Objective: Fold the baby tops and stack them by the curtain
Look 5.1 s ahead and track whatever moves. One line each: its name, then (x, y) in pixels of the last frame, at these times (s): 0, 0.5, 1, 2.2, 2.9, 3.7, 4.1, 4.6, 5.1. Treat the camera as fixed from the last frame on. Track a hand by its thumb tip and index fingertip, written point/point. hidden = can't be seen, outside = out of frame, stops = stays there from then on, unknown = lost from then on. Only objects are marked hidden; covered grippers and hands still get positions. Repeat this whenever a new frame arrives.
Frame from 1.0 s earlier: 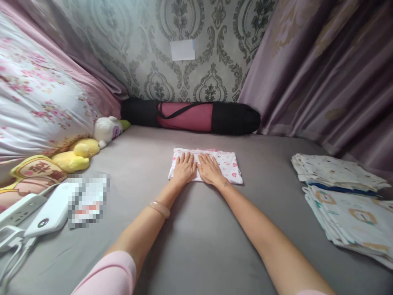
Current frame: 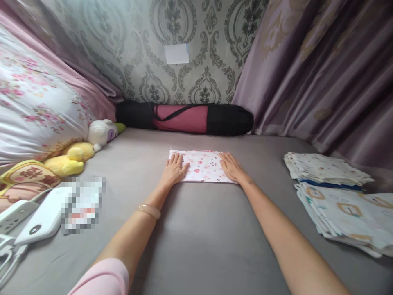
white baby top with pink print: (202, 166) (202, 167) (200, 167) (215, 193) stops
left hand: (188, 164)/(182, 155) (179, 163)/(174, 158) (174, 174)/(171, 174) (205, 190)/(205, 176) (200, 196)/(199, 180) (183, 190)/(182, 177) (177, 186)/(176, 175) (175, 186)/(173, 173) (188, 196)/(189, 182)
right hand: (221, 162)/(219, 155) (228, 159)/(228, 155) (225, 167)/(228, 171) (227, 188)/(229, 174) (211, 188)/(210, 175) (192, 183)/(193, 171) (179, 178)/(182, 166) (171, 189)/(172, 174) (191, 184)/(195, 171)

